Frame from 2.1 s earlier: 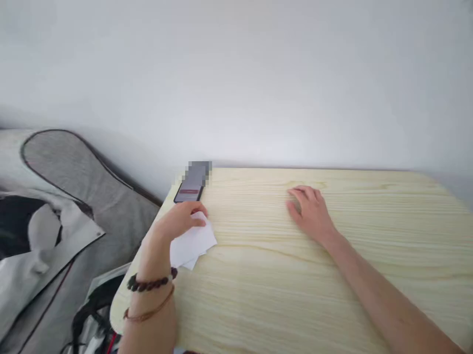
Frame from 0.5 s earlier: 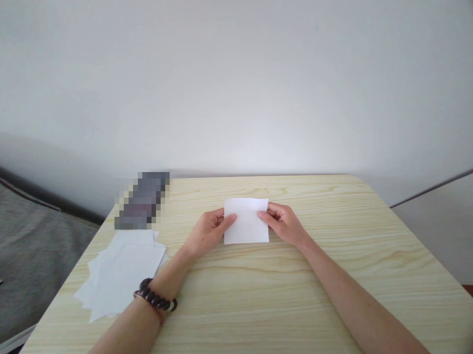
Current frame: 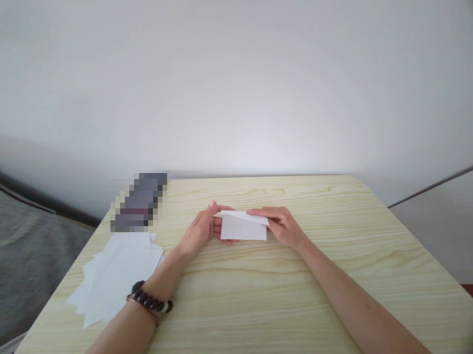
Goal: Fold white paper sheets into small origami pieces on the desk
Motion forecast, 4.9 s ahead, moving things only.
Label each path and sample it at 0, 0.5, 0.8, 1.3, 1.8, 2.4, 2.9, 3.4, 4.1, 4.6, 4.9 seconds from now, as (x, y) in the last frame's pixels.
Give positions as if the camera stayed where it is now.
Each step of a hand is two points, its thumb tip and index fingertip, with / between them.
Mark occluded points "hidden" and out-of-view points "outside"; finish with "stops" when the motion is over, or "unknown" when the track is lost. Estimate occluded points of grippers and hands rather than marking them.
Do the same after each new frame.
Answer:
white square paper sheet: (244, 224) (244, 218) (242, 219) (243, 222) (242, 223) (242, 223) (242, 222) (242, 223) (243, 224) (244, 232) (245, 236)
left hand: (219, 200)/(236, 214) (238, 221)/(234, 212) (238, 218)/(235, 212) (237, 216)/(236, 216) (236, 215)/(236, 218) (236, 216)/(235, 218) (236, 217)/(235, 217) (236, 216)/(235, 217) (236, 217)/(235, 221) (241, 224)/(242, 227) (243, 226)/(244, 229)
right hand: (259, 219)/(245, 215) (258, 211)/(249, 210) (253, 217)/(249, 212) (254, 216)/(249, 212) (253, 217)/(249, 213) (252, 216)/(249, 213) (252, 216)/(249, 214) (253, 217)/(249, 214) (253, 218)/(249, 216) (247, 227)/(245, 227) (249, 228)/(247, 229)

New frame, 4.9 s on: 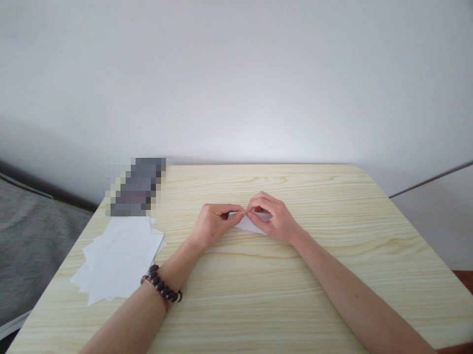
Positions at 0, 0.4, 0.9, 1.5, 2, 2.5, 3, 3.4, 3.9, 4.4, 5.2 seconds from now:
white square paper sheet: (247, 222) (246, 222) (238, 214) (239, 210) (243, 216) (247, 217) (247, 217) (244, 212) (244, 212) (242, 208) (238, 209)
left hand: (245, 213)/(245, 216) (242, 212)/(243, 215) (234, 204)/(233, 207) (233, 202)/(231, 204) (235, 210)/(238, 213) (232, 212)/(237, 214) (232, 205)/(238, 207) (235, 206)/(235, 211) (240, 218)/(245, 209) (231, 210)/(240, 201) (228, 208)/(239, 198)
right hand: (250, 215)/(249, 215) (252, 215)/(254, 217) (256, 210)/(259, 212) (250, 212)/(247, 205) (251, 211)/(252, 219) (253, 209)/(254, 218) (253, 209)/(255, 217) (251, 204)/(254, 203) (249, 206)/(251, 205) (253, 204)/(244, 202) (252, 209)/(239, 205)

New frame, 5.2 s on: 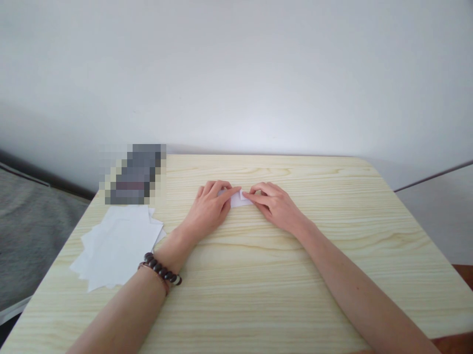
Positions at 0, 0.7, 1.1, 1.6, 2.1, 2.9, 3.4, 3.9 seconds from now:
white square paper sheet: (239, 200) (239, 200) (240, 200) (242, 200) (244, 199) (246, 199) (245, 199) (236, 209)
left hand: (229, 199)/(240, 189) (227, 199)/(242, 189) (228, 200)/(241, 190) (242, 196)/(240, 191) stops
right hand: (254, 200)/(240, 196) (255, 201)/(241, 195) (256, 200)/(239, 197) (258, 200)/(240, 198) (260, 198)/(250, 203) (263, 197)/(254, 205) (261, 197)/(251, 204) (251, 201)/(248, 200)

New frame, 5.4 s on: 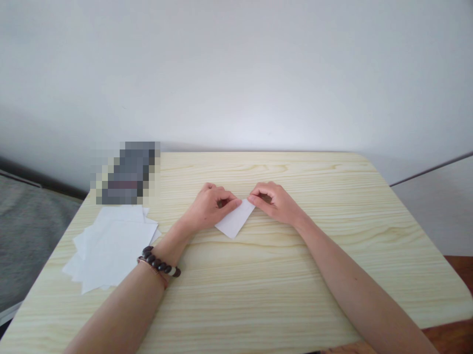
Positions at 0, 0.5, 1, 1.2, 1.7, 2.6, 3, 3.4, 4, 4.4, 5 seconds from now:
white square paper sheet: (234, 219) (233, 220) (239, 212) (243, 208) (240, 186) stops
left hand: (241, 200)/(234, 211) (241, 202)/(237, 210) (234, 200)/(243, 204) (237, 201)/(244, 200) (234, 199)/(238, 188) (236, 199)/(229, 190) (236, 197)/(236, 195) (234, 196)/(236, 195) (234, 203)/(241, 195) (234, 204)/(245, 194) (235, 205)/(246, 194)
right hand: (249, 198)/(253, 206) (246, 201)/(250, 208) (253, 195)/(260, 205) (256, 189)/(254, 190) (249, 200)/(245, 199) (244, 208)/(242, 195) (250, 194)/(246, 198) (251, 193)/(249, 195) (250, 190)/(255, 192) stops

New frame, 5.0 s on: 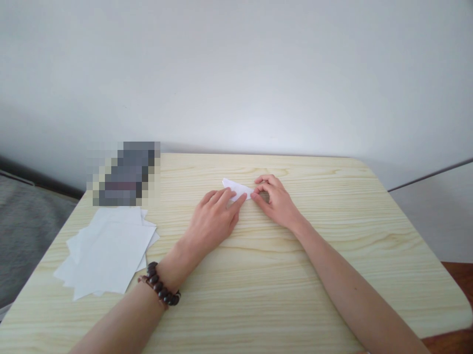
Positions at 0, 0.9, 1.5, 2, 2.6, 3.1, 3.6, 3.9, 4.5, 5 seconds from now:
left hand: (236, 209)/(247, 197) (237, 209)/(246, 197) (238, 205)/(240, 197) (240, 204)/(237, 204) (238, 204)/(244, 200) (234, 204)/(242, 203) (235, 206)/(243, 205) stops

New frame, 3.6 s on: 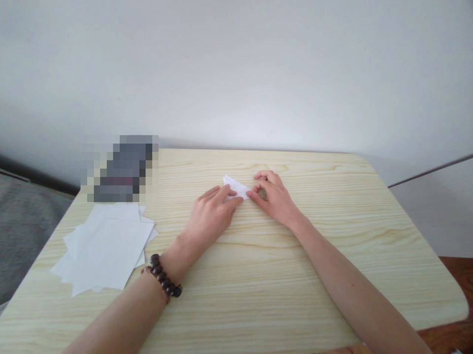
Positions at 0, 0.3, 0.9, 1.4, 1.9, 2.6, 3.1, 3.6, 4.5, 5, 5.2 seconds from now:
white square paper sheet: (238, 188) (238, 188) (240, 189) (240, 189) (240, 189) (239, 190) (240, 191) (241, 193) (238, 199) (239, 204) (240, 203)
left hand: (234, 202)/(242, 202) (234, 202)/(242, 201) (228, 204)/(241, 202) (228, 205)/(241, 203) (228, 206)/(242, 202) (231, 212)/(244, 205) (230, 212)/(242, 207) (232, 200)/(237, 195) (229, 200)/(233, 188) (231, 200)/(239, 193) (231, 200)/(236, 194)
right hand: (248, 193)/(253, 195) (248, 193)/(253, 196) (249, 196)/(254, 190) (251, 196)/(256, 188) (259, 195)/(256, 188) (253, 193)/(250, 188) (253, 193)/(248, 184) (249, 197)/(244, 184) (247, 198)/(240, 192) (247, 199)/(243, 197) (246, 200)/(243, 196)

